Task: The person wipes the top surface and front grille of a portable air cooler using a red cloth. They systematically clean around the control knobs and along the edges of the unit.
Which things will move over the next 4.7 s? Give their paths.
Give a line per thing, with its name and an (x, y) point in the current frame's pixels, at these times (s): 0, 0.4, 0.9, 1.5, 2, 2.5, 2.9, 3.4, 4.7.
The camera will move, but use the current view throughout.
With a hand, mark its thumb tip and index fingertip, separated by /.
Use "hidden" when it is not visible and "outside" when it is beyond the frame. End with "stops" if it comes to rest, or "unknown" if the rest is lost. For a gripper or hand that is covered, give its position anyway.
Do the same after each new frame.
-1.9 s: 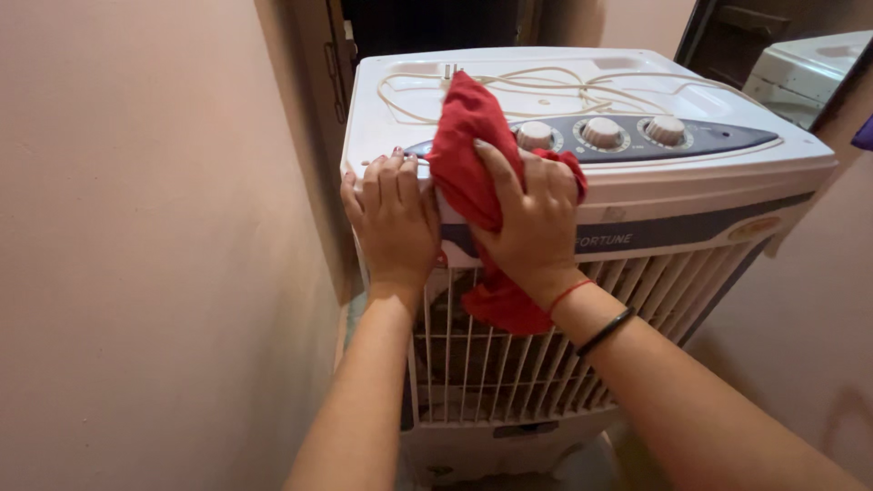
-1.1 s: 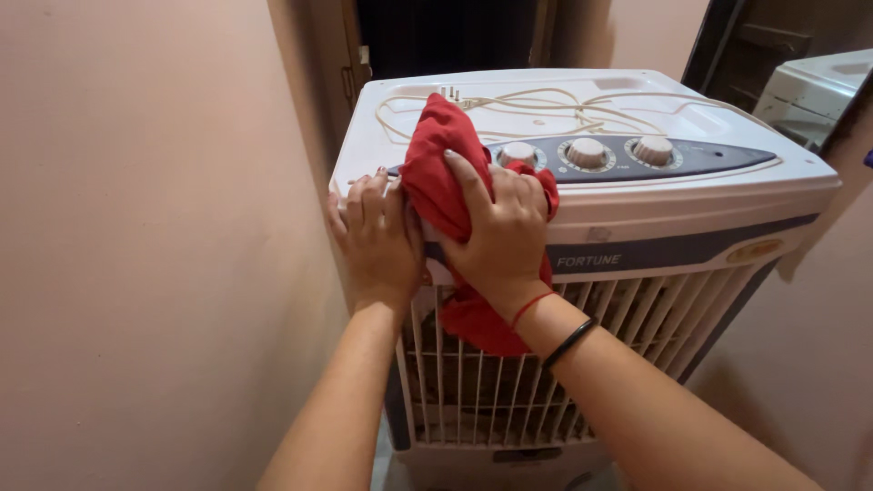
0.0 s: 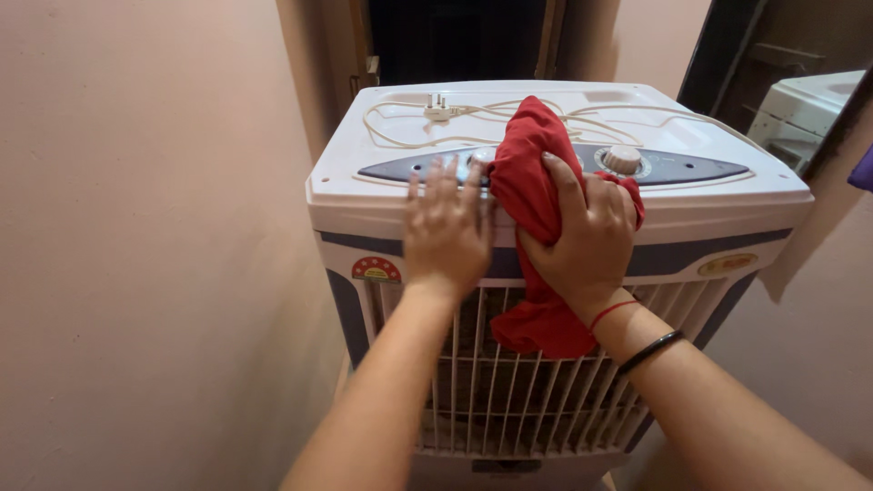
red cloth: (548, 225) (529, 225) (575, 227) (581, 224) (611, 218) (702, 217) (661, 213) (580, 204) (701, 217)
left hand: (491, 197)/(475, 162) (497, 213)/(475, 169) (513, 207)/(490, 168) (518, 196)/(486, 165) (539, 195)/(507, 162) (549, 181)/(513, 163) (535, 182)/(501, 160) (533, 191)/(500, 161) (650, 208)/(635, 171)
right hand: (522, 220)/(551, 157) (501, 216)/(535, 154) (549, 223)/(597, 161) (553, 220)/(610, 158) (582, 222)/(630, 159) (666, 218)/(725, 157) (626, 213)/(679, 153) (554, 215)/(592, 154) (673, 218)/(723, 164)

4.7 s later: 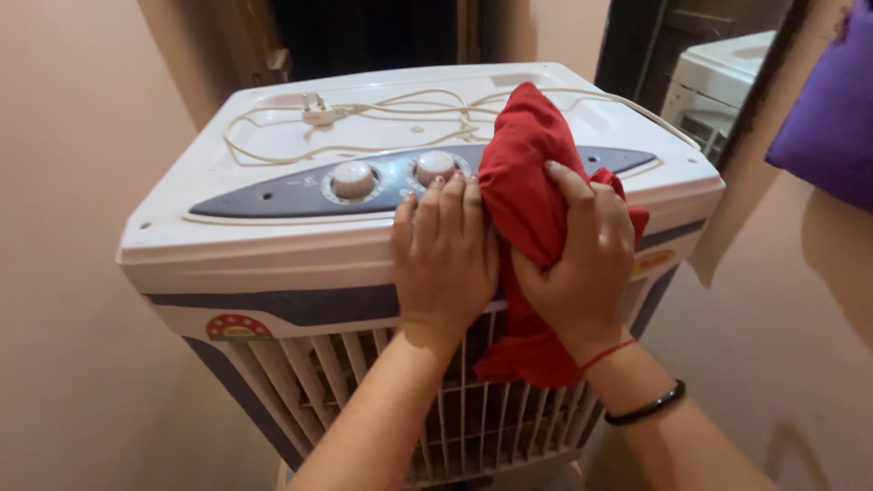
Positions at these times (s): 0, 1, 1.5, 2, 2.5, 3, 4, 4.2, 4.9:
red cloth: (542, 232) (537, 241) (583, 233) (607, 240) (532, 239) (596, 235) (543, 239) (555, 237) (631, 240)
left hand: (492, 222)/(470, 178) (490, 224)/(471, 178) (497, 218)/(476, 179) (497, 222)/(474, 182) (485, 226)/(466, 184) (498, 223)/(474, 184) (493, 227)/(475, 184) (501, 222)/(478, 183) (533, 212)/(482, 171)
right hand: (517, 232)/(553, 166) (500, 229)/(547, 169) (559, 223)/(606, 165) (586, 215)/(641, 158) (504, 222)/(543, 163) (573, 221)/(618, 163) (509, 228)/(553, 166) (530, 232)/(573, 169) (612, 210)/(673, 160)

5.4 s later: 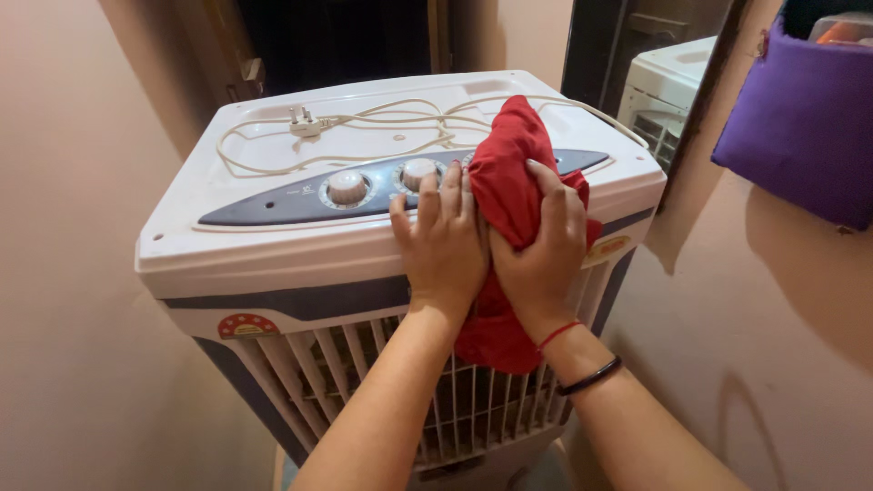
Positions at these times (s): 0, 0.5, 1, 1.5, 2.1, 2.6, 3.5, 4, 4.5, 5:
red cloth: (516, 230) (546, 226) (604, 218) (590, 217) (553, 217) (596, 222) (562, 218) (549, 222) (615, 223) (618, 224)
left hand: (475, 209)/(461, 172) (482, 199)/(460, 171) (483, 195)/(464, 167) (505, 191)/(487, 164) (498, 190)/(483, 162) (499, 192)/(487, 165) (497, 187)/(478, 162) (501, 195)/(486, 163) (502, 198)/(486, 167) (511, 182)/(501, 181)
right hand: (492, 216)/(531, 164) (528, 214)/(565, 159) (596, 192)/(643, 149) (573, 190)/(617, 144) (527, 216)/(560, 145) (584, 202)/(616, 136) (541, 185)/(578, 128) (516, 206)/(559, 140) (591, 190)/(640, 131) (603, 182)/(651, 132)

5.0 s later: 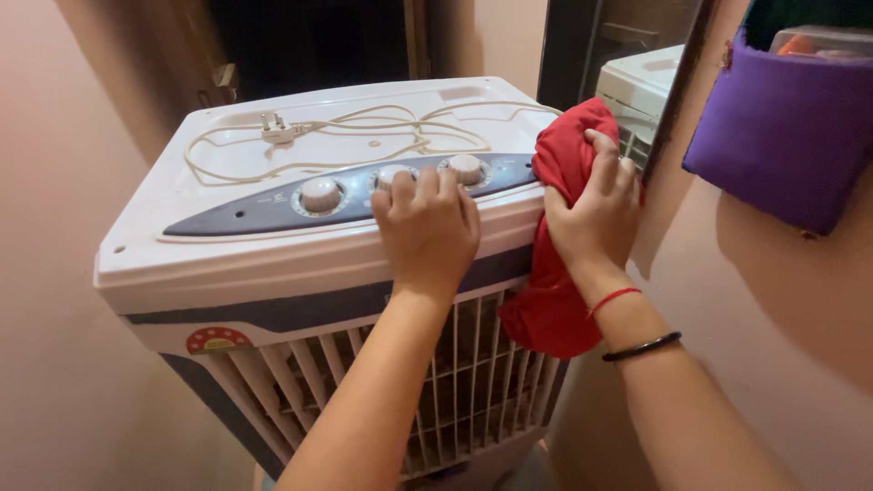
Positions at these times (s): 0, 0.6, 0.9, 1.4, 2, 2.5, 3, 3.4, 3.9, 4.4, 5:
red cloth: (569, 225) (511, 224) (549, 226) (581, 226) (568, 218) (521, 231) (494, 229) (582, 221) (574, 219) (556, 226) (592, 214)
left hand: (459, 190)/(450, 188) (463, 186)/(446, 171) (466, 189)/(450, 174) (469, 193)/(459, 179) (456, 192)/(443, 177) (445, 200)/(431, 182) (451, 191)/(438, 169) (465, 185)/(449, 168) (536, 188)/(517, 158) (536, 177)/(519, 159) (534, 172)/(519, 158)
right hand: (552, 184)/(592, 133) (490, 208)/(512, 141) (526, 191)/(554, 132) (551, 193)/(582, 135) (546, 192)/(573, 137) (504, 189)/(535, 145) (468, 206)/(497, 150) (574, 174)/(610, 131) (567, 176)/(599, 130) (542, 178)/(571, 132) (593, 155)/(624, 121)

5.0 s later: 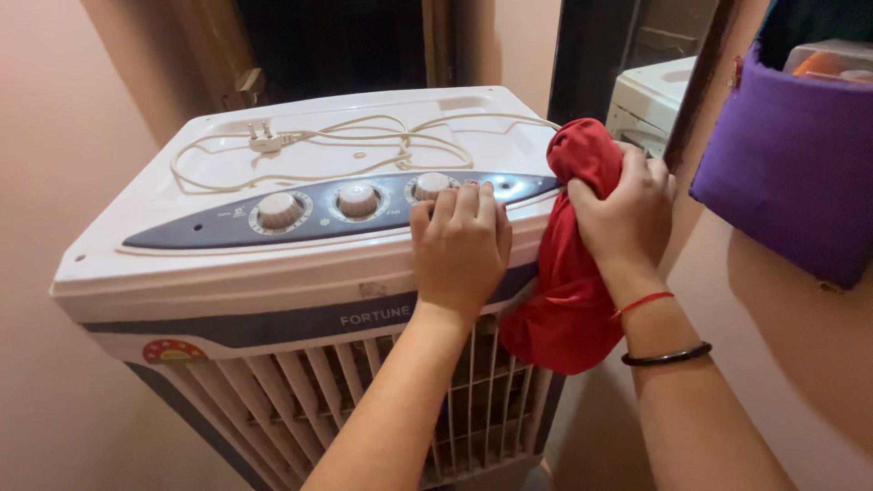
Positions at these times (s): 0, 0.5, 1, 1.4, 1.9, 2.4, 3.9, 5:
red cloth: (576, 247) (556, 256) (537, 253) (534, 249) (587, 245) (583, 246) (595, 253) (559, 249)
right hand: (578, 183)/(614, 145) (543, 198)/(587, 154) (517, 203)/(560, 151) (519, 206)/(541, 149) (583, 191)/(611, 138) (574, 199)/(608, 149) (593, 203)/(631, 149) (546, 217)/(572, 158)

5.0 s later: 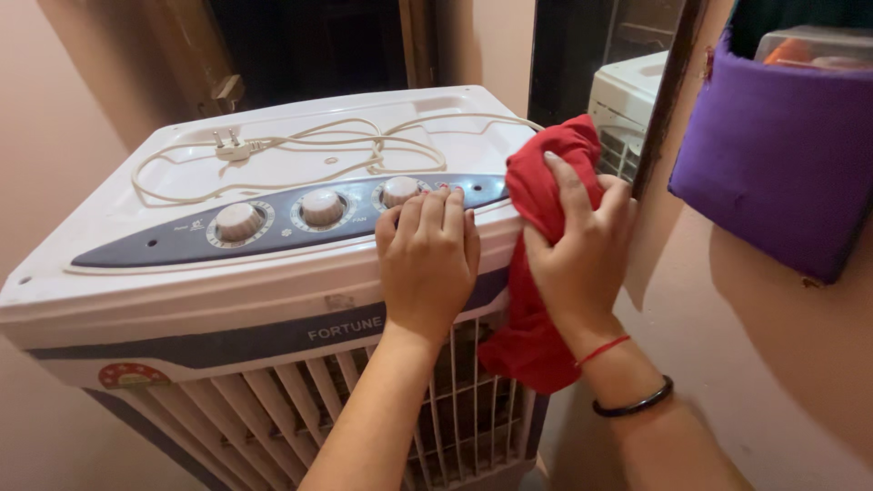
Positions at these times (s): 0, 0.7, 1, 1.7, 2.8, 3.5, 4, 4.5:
red cloth: (547, 252) (559, 255) (503, 262) (558, 253) (506, 262) (555, 256) (539, 263) (498, 266)
left hand: (470, 213)/(457, 190) (470, 214)/(455, 191) (467, 217)/(452, 191) (451, 216)/(439, 193) (465, 216)/(454, 189) (433, 217)/(421, 191) (457, 218)/(440, 189) (463, 227)/(448, 193)
right hand: (531, 219)/(555, 157) (547, 212)/(576, 155) (479, 235)/(501, 176) (549, 216)/(579, 154) (481, 242)/(494, 179) (552, 211)/(578, 153) (520, 222)/(547, 164) (479, 240)/(492, 176)

